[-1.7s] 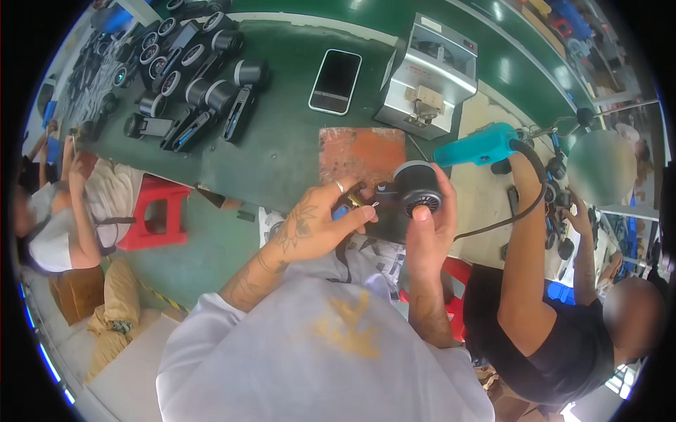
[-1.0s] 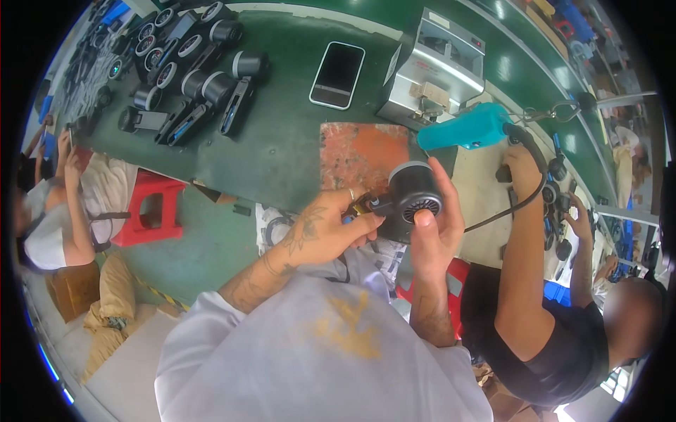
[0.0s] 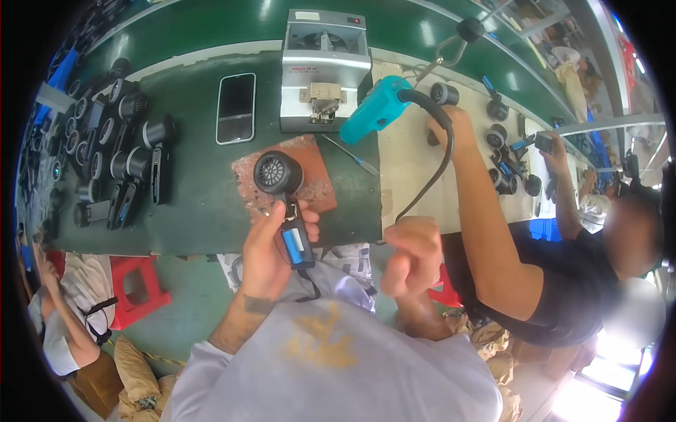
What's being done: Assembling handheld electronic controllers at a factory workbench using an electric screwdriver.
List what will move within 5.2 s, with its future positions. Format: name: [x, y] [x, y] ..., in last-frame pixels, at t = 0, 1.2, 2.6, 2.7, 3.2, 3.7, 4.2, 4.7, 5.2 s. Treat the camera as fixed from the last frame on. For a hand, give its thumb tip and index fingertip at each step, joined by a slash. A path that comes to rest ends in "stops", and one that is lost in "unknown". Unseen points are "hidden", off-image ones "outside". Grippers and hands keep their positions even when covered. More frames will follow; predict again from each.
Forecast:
black handheld fan: [287, 206] [298, 202] [299, 204] [300, 203] [298, 206] [291, 205] [283, 206] [264, 210] [264, 201]
left hand: [277, 204]/[304, 204] [286, 200]/[316, 189] [310, 219]/[306, 196] [311, 218]/[307, 195] [269, 205]/[310, 191] [284, 213]/[304, 193] [289, 211]/[295, 191] [252, 218]/[274, 193] [275, 206]/[278, 186]
right hand: [388, 246]/[390, 232] [319, 273]/[310, 234] [353, 222]/[363, 196] [351, 224]/[360, 193] [318, 246]/[331, 216] [313, 248]/[320, 206] [313, 246]/[320, 208] [289, 271]/[310, 253] [310, 242]/[312, 229]

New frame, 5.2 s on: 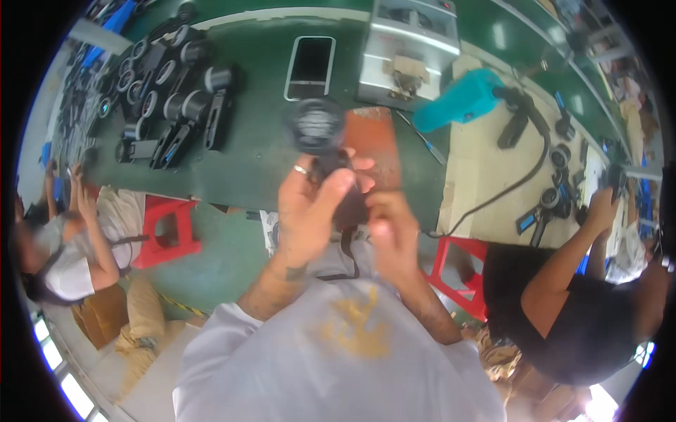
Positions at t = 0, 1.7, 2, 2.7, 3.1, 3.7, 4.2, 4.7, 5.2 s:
black handheld fan: [330, 164] [392, 139] [392, 141] [386, 142] [392, 139] [391, 139] [391, 141] [394, 139] [249, 114]
teal electric screwdriver: [461, 101] [463, 41] [473, 74] [451, 74] [480, 41] [479, 88] [467, 108] [469, 110] [506, 206]
left hand: [342, 171]/[347, 152] [395, 153]/[391, 122] [393, 153]/[389, 121] [392, 154]/[386, 122] [385, 145]/[389, 119] [382, 143]/[389, 118] [384, 147]/[389, 125] [388, 159]/[389, 133] [221, 139]/[259, 110]
right hand: [369, 216]/[372, 204] [446, 41]/[430, 41] [457, 65]/[434, 59] [428, 74]/[414, 81] [457, 25]/[443, 28] [461, 78]/[435, 71] [451, 105]/[428, 101] [462, 106]/[438, 101] [529, 221]/[485, 169]

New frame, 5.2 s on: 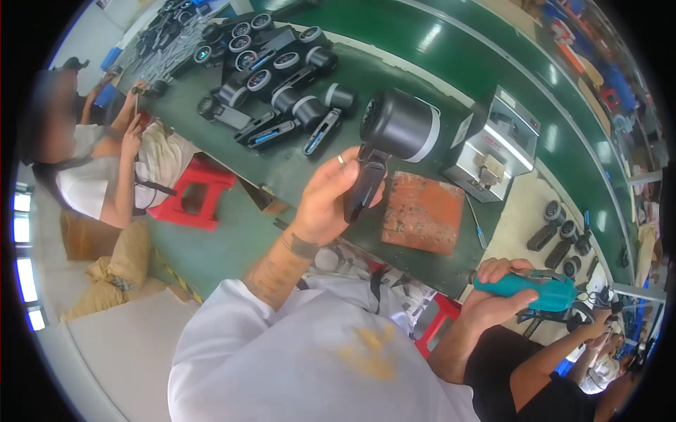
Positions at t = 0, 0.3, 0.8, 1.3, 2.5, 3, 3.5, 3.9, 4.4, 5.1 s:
black handheld fan: [377, 156] [321, 130] hidden hidden hidden hidden hidden hidden hidden hidden
teal electric screwdriver: [526, 290] [517, 285] [510, 298] [516, 296] [528, 297] [533, 261] [534, 256] [533, 258] [559, 195] [536, 168]
black handheld fan: [549, 223] [549, 223] [549, 223] [549, 223] [472, 238] [458, 240] [461, 243] [460, 240] [464, 237] [462, 224]
left hand: [351, 165]/[381, 155] [299, 142]/[324, 130] [311, 71]/[297, 57] [433, 236]/[450, 195] [454, 247]/[463, 230] [450, 249]/[460, 230] [448, 252]/[449, 235] [453, 251]/[459, 232] [458, 236]/[469, 219] [456, 229]/[465, 207]
right hand: [537, 304]/[517, 261] [520, 297]/[503, 259] [509, 306]/[495, 269] [504, 298]/[502, 273] [531, 302]/[517, 265] [536, 271]/[517, 222] [533, 262]/[516, 216] [532, 265]/[515, 216] [560, 186]/[536, 162] [526, 159]/[508, 156]

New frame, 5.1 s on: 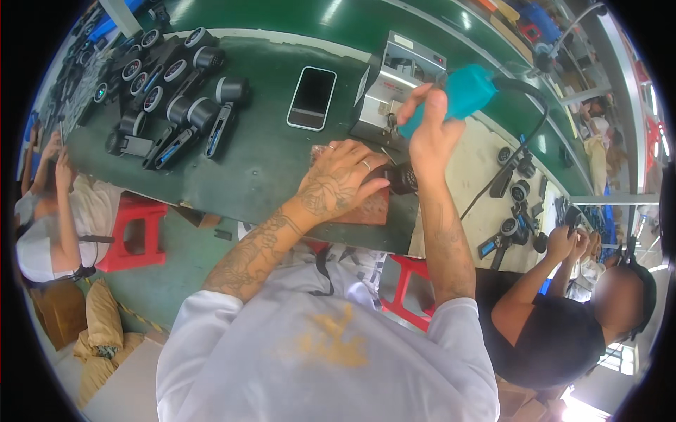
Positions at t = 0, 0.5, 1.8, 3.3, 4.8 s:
teal electric screwdriver: [451, 99] [459, 133] [496, 162] [482, 147] [503, 171]
black handheld fan: [387, 177] [384, 178] [392, 186] [391, 182] [393, 200]
left hand: [383, 184]/[387, 159] [384, 186]/[386, 161] [379, 195]/[388, 167] [379, 189]/[391, 167] [366, 211]/[371, 187]
right hand: [437, 92]/[419, 95] [443, 124]/[424, 121] [508, 158]/[464, 136] [484, 136]/[448, 124] [513, 165]/[477, 136]

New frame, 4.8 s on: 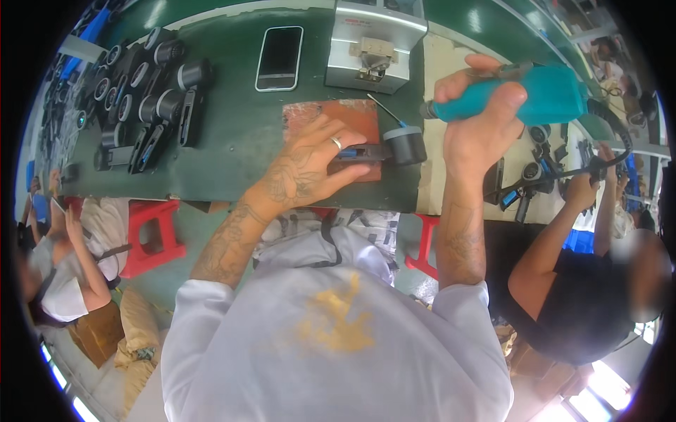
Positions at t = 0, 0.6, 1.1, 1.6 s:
teal electric screwdriver: [511, 97] [509, 110] [497, 105] [487, 104]
black handheld fan: [378, 151] [370, 163] [369, 160] [373, 156]
left hand: [356, 168]/[357, 140] [342, 179]/[346, 148] [349, 177]/[353, 148] [361, 174]/[353, 145]
right hand: [521, 86]/[470, 58] [532, 110]/[472, 69] [517, 100]/[460, 65] [507, 98]/[452, 69]

